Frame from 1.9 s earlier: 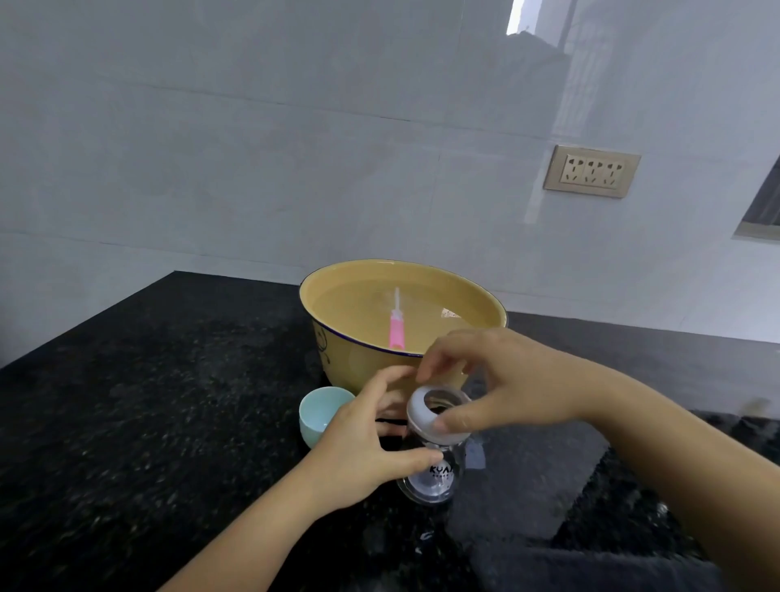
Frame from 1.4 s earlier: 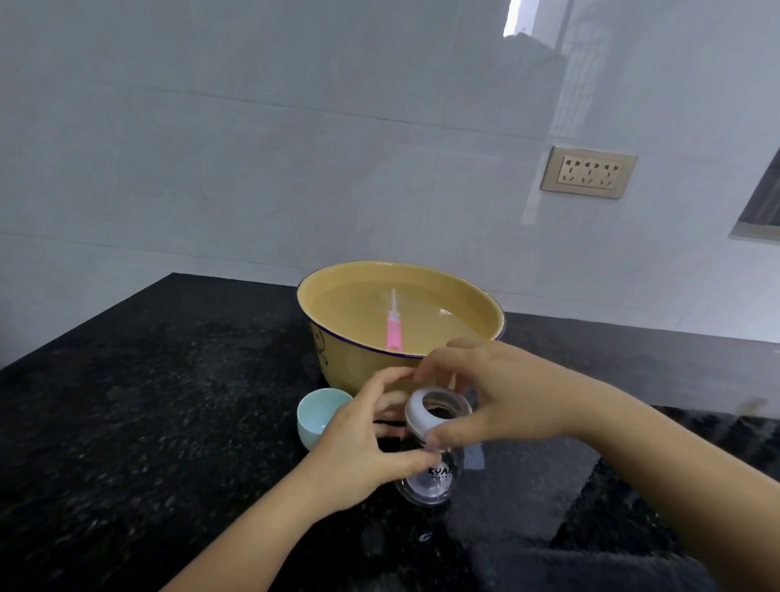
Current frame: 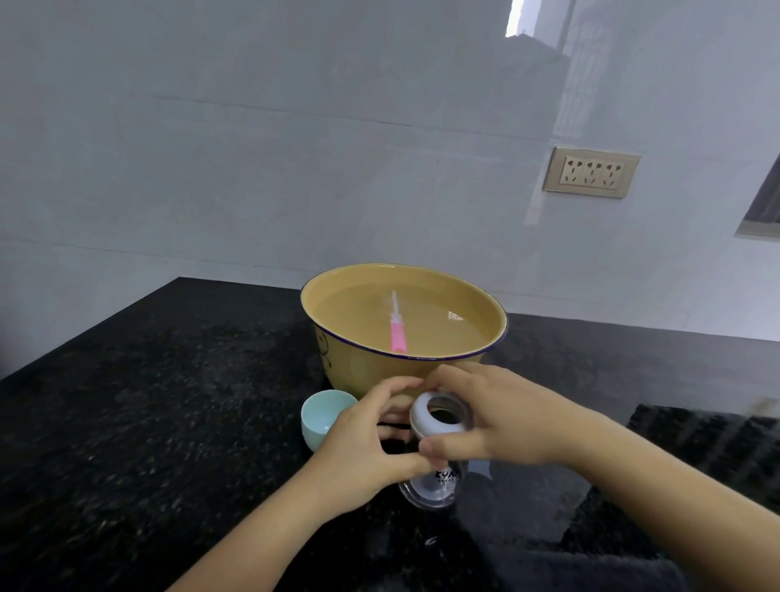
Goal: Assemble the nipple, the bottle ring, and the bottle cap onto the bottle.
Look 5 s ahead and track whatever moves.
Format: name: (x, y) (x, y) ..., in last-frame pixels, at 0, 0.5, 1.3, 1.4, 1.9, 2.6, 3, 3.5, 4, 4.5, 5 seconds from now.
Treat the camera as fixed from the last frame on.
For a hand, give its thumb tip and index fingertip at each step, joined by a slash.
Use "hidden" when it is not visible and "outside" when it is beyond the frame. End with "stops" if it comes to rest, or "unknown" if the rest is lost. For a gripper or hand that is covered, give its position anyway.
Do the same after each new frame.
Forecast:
clear baby bottle: (433, 476) (442, 436) (442, 414) (444, 407) (452, 374) (413, 341) (417, 344) (410, 379) (446, 444) (440, 452) (435, 456)
white bottle ring with nipple: (440, 416) (492, 405) (482, 430) (487, 430) (463, 431) (434, 400) (445, 403) (478, 391) (470, 389) (452, 404) (445, 405)
left hand: (442, 468)/(427, 386) (477, 481)/(446, 381) (467, 454)/(463, 371) (472, 458)/(468, 343) (485, 413)/(464, 323) (442, 352)/(414, 288) (447, 341)/(416, 300) (435, 422)/(403, 337) (466, 455)/(446, 394) (468, 455)/(449, 389) (458, 455)/(442, 396)
right hand: (422, 450)/(422, 401) (489, 402)/(467, 395) (479, 394)/(442, 437) (475, 391)/(429, 422) (434, 379)/(399, 386) (415, 405)/(395, 404) (418, 409)/(417, 418) (466, 384)/(471, 399) (468, 365)/(490, 379) (445, 377)/(461, 389) (446, 370)/(456, 377)

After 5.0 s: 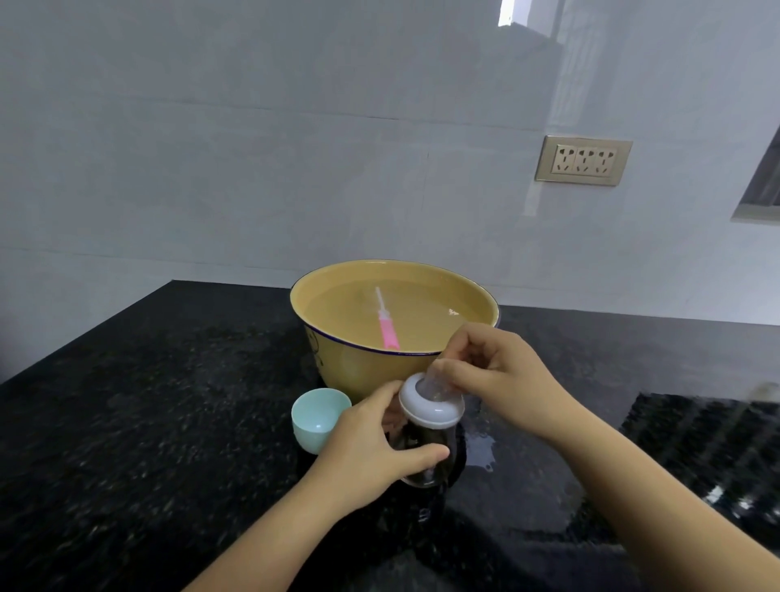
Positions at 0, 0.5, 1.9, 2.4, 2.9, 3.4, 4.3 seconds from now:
light blue bottle cap: (319, 419) (333, 416) (403, 341) (483, 351) (481, 355) (451, 359) (436, 391)
left hand: (449, 450)/(433, 391) (384, 425)/(380, 387) (364, 334)/(377, 314) (447, 384)/(435, 375) (454, 381)/(448, 380) (446, 415)/(430, 377) (442, 441)/(427, 367)
right hand: (435, 364)/(446, 372) (447, 386)/(449, 384) (433, 363)/(416, 299) (484, 363)/(477, 324) (480, 364)/(474, 331) (456, 373)/(444, 321) (443, 394)/(419, 350)

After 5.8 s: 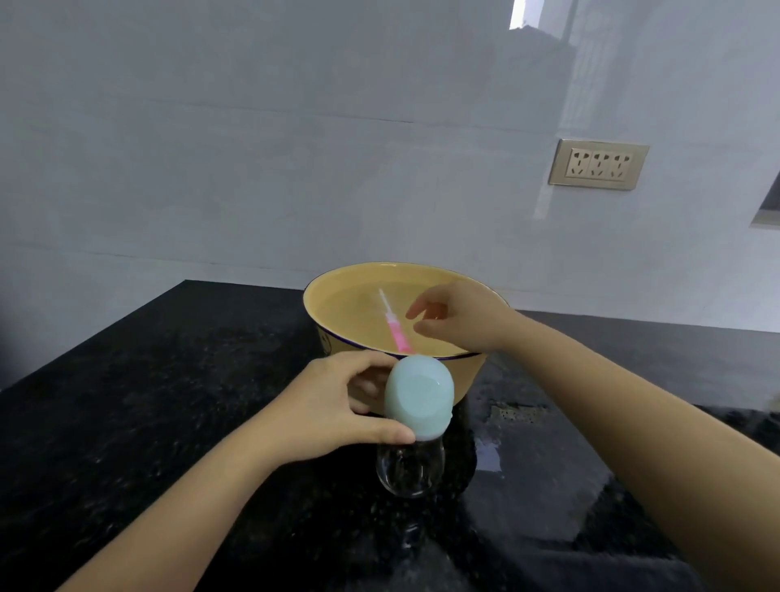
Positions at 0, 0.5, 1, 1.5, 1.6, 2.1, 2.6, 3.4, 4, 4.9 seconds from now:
pink-handled sponge bottle brush: (395, 327) (397, 329) (408, 276) (400, 253) (405, 249) (405, 240) (395, 230) (404, 215) (399, 232) (462, 266)
left hand: (417, 439)/(418, 369) (383, 305)/(388, 308) (406, 274)/(414, 280) (386, 228)/(387, 233) (386, 223)/(387, 227) (386, 219)/(378, 223) (374, 204)/(370, 207) (387, 191)/(381, 192) (379, 208)/(373, 208) (461, 262)/(463, 260)
right hand: (416, 321)/(405, 317) (411, 333)/(380, 322) (398, 289)/(392, 312) (403, 276)/(388, 294) (412, 267)/(390, 286) (418, 253)/(419, 288) (412, 238)/(382, 261) (422, 227)/(435, 275) (417, 235)/(436, 282) (442, 269)/(442, 283)

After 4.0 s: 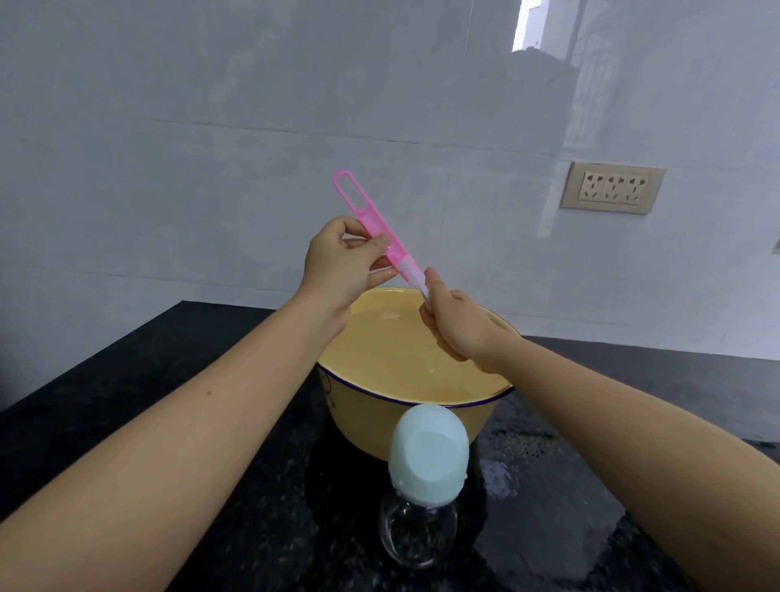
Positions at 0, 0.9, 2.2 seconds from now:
pink-handled sponge bottle brush: (408, 269) (480, 309) (570, 570)
left hand: (385, 237)/(379, 237) (478, 303)/(480, 300) (326, 449)/(336, 446)
right hand: (426, 265)/(446, 316) (452, 301)/(452, 317) (518, 470)/(526, 456)

